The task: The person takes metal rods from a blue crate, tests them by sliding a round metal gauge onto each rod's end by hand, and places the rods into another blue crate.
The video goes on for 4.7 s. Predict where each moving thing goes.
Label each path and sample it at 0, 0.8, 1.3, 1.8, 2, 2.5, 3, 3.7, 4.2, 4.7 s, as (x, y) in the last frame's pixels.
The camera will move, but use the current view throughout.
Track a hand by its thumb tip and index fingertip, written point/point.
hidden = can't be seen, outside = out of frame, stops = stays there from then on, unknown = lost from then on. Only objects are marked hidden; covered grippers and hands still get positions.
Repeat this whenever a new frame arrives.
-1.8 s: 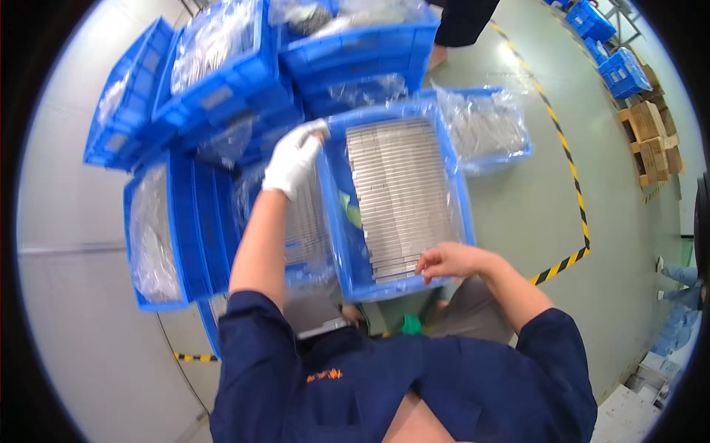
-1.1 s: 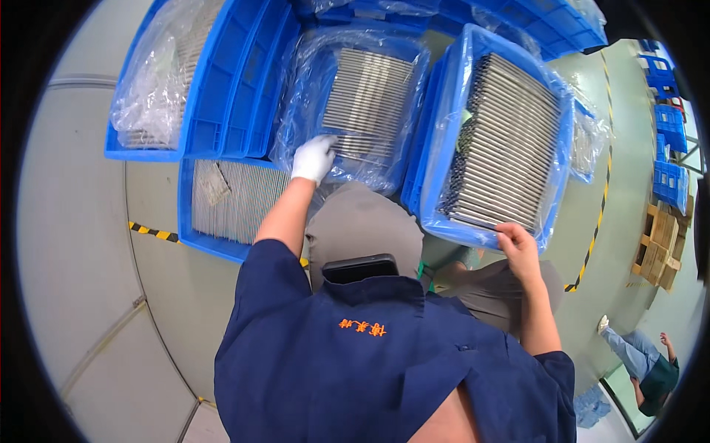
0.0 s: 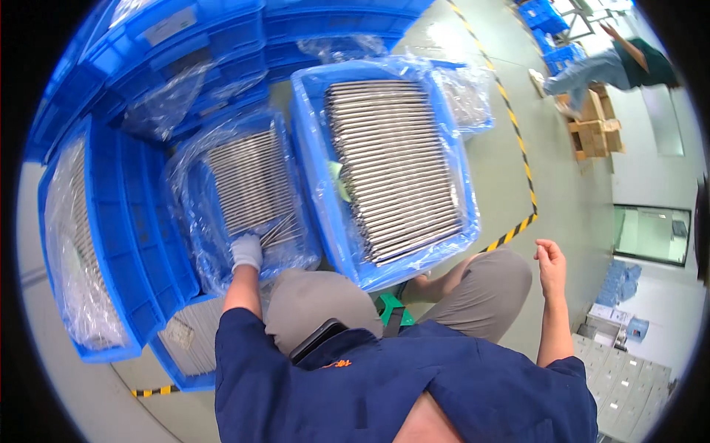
bunch of metal rods: (274, 233) (261, 236) (238, 255) (459, 245) (492, 245) (484, 198) (425, 182) (397, 162) (420, 186) (424, 188)
round metal gauge: hidden hidden hidden hidden hidden hidden hidden hidden (505, 165) (494, 178)
left hand: (253, 242)/(253, 244) (250, 252)/(247, 243) (227, 282)/(223, 275) (455, 308)/(439, 288) (504, 291)/(486, 284) (453, 218)/(462, 225) (421, 207)/(417, 216) (391, 221)/(381, 197) (424, 233)/(422, 220) (434, 234)/(426, 226)
right hand: (538, 247)/(535, 243) (522, 262)/(518, 260) (516, 262)/(512, 259) (478, 275)/(449, 226) (485, 239)/(476, 233) (480, 203)/(477, 198) (443, 174)/(436, 156) (426, 194)/(414, 178) (513, 168)/(502, 147) (494, 183)/(490, 159)

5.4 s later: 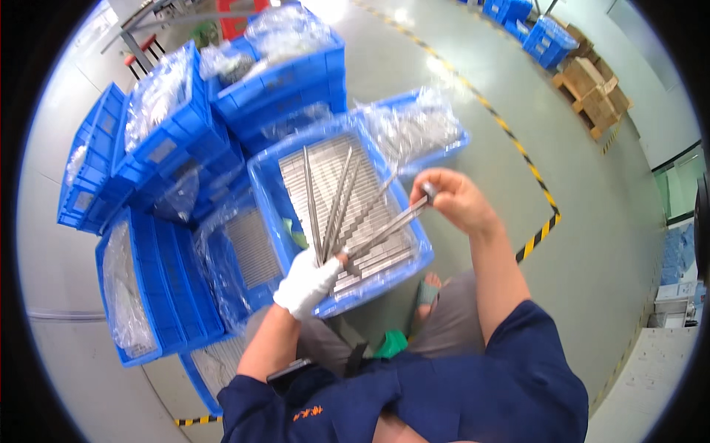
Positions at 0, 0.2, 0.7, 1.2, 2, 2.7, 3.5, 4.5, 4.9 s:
bunch of metal rods: (338, 216) (337, 216) (337, 215) (356, 230) (357, 228) (353, 229) (362, 236) (374, 247) (368, 237)
round metal gauge: (429, 192) (428, 199) (437, 180) (417, 202) (412, 207) (405, 209) (426, 182) (408, 190) (401, 193)
left hand: (343, 254)/(343, 262) (344, 256)/(340, 260) (342, 253)/(342, 256) (353, 267)/(350, 265) (352, 262)/(350, 268) (344, 258)/(345, 258) (347, 265)/(340, 282) (358, 276)/(354, 290) (356, 266)/(355, 278)
right hand: (432, 203)/(416, 183) (429, 213)/(415, 190) (431, 196)/(422, 182) (420, 205)/(409, 192) (406, 221)/(396, 206) (400, 220)/(392, 209) (424, 186)/(413, 180) (414, 218)/(399, 206) (411, 194)/(393, 191)

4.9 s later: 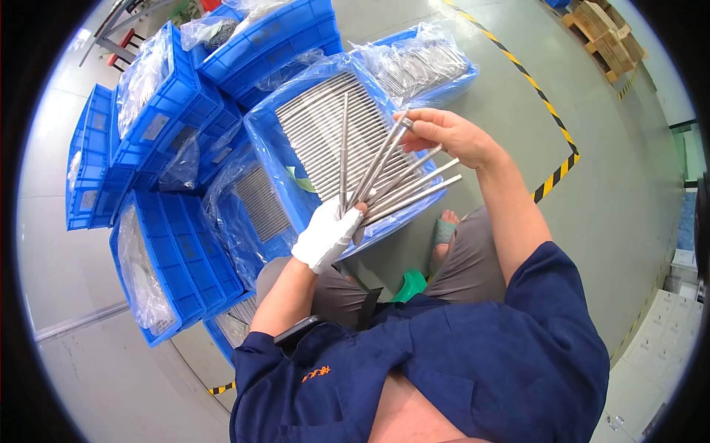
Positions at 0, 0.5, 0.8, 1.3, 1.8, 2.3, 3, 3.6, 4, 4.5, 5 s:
bunch of metal rods: (375, 172) (355, 160) (357, 160) (357, 160) (354, 159) (346, 160) (226, 187) (231, 173) (232, 175) (279, 162) (234, 166)
small bunch of metal rods: hidden hidden hidden hidden (390, 152) (388, 155) (340, 98) (318, 93) (318, 91) hidden hidden
round metal gauge: (406, 122) (372, 103) (376, 105) (373, 101) (372, 98) (371, 98) (203, 134) (217, 122) (217, 126) (299, 78) hidden
single metal rod: hidden hidden hidden hidden hidden hidden hidden hidden hidden (294, 133) (322, 172)
left hand: (364, 203)/(365, 216) (352, 187)/(356, 198) (354, 188)/(361, 190) (356, 189)/(361, 189) (355, 189)/(362, 190) (356, 191)/(362, 190) (252, 209)/(254, 195) (257, 201)/(262, 189) (252, 199)/(264, 190) (292, 188)/(293, 177) (265, 174)/(280, 162)
right hand: (416, 122)/(397, 121) (414, 107)/(392, 108) (407, 110)/(394, 115) (408, 111)/(390, 115) (392, 137)/(377, 133) (369, 162)/(361, 164) (338, 87)/(338, 95) (320, 84)/(324, 87) (287, 135)/(283, 123) (292, 153)/(282, 159) (331, 176)/(329, 168)

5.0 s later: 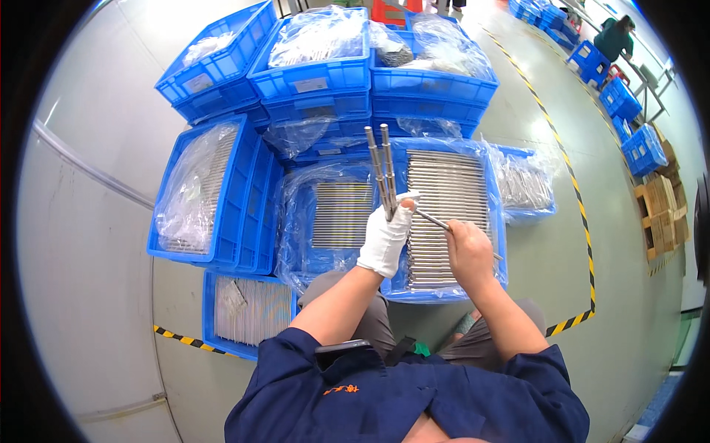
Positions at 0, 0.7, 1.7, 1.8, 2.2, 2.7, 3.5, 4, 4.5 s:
bunch of metal rods: (383, 175) (412, 177) (405, 173) (400, 170) (393, 169) (373, 156) (388, 153) (378, 144) (380, 138)
single metal rod: (446, 227) (439, 238) (450, 259) (450, 259) (468, 272) (503, 219) (340, 25) (337, 16) (368, 73)
left hand: (411, 200)/(416, 199) (424, 212)/(420, 214) (413, 207)/(416, 215) (409, 204)/(413, 214) (401, 203)/(407, 212) (394, 184)/(408, 201) (391, 170)/(397, 179) (382, 157)/(389, 165) (384, 152)/(391, 161)
right hand: (447, 234)/(450, 228) (433, 244)/(446, 257) (449, 268)/(457, 287) (450, 268)/(457, 285) (464, 266)/(464, 270) (522, 229)/(500, 223) (345, 36)/(349, 20) (347, 30)/(355, 28) (377, 70)/(372, 65)

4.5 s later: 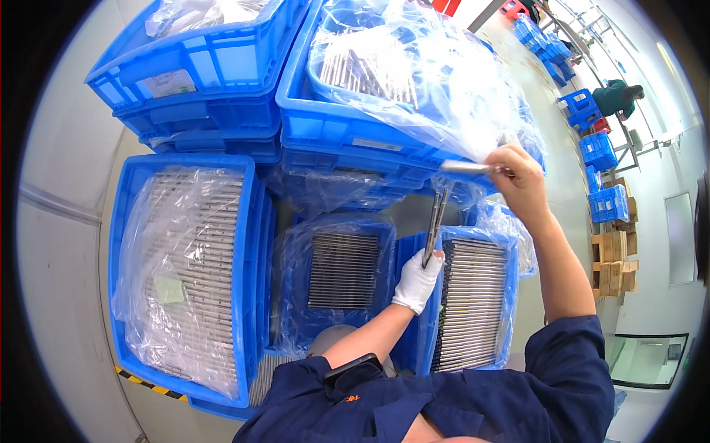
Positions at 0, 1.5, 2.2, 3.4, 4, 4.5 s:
bunch of metal rods: (435, 226) (442, 228) (433, 229) (440, 222) (438, 222) (430, 241)
single metal rod: (477, 168) hidden (418, 48) (454, 10) (411, 63) hidden
clear plastic liner bag: (410, 75) (413, 82) (398, 84) (396, 81) (383, 81) (388, 76)
right hand: (490, 171)/(490, 164) (450, 8)/outside (429, 72)/(429, 65) (462, 15)/(457, 1) (414, 75)/(410, 68) (338, 83)/(334, 76)

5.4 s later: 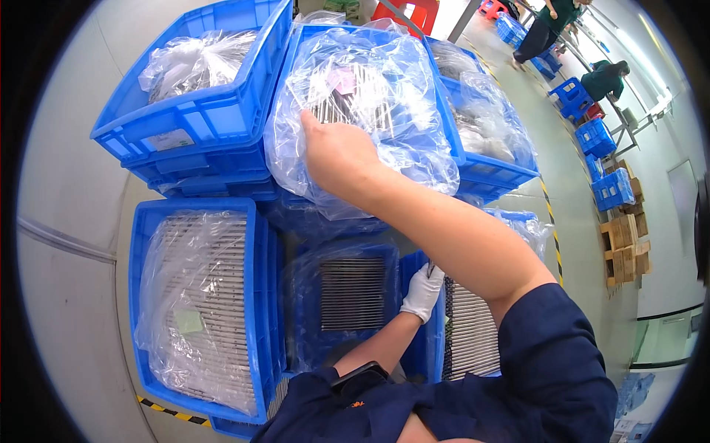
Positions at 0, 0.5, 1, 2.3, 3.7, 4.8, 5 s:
bunch of metal rods: (430, 269) (430, 271) (431, 268) (434, 264) (431, 245) (436, 242) (439, 242)
single metal rod: hidden (289, 111) (290, 109) hidden (365, 108) (441, 151) (416, 138)
clear plastic liner bag: (361, 111) (359, 112) (356, 111) (356, 112) (370, 112) (385, 118) (384, 117)
right hand: (321, 147)/(312, 115) (320, 153)/(300, 116) (321, 149)/(303, 116) (321, 143)/(305, 117) (381, 133)/(377, 132) (465, 171)/(453, 156) (432, 154)/(423, 142)

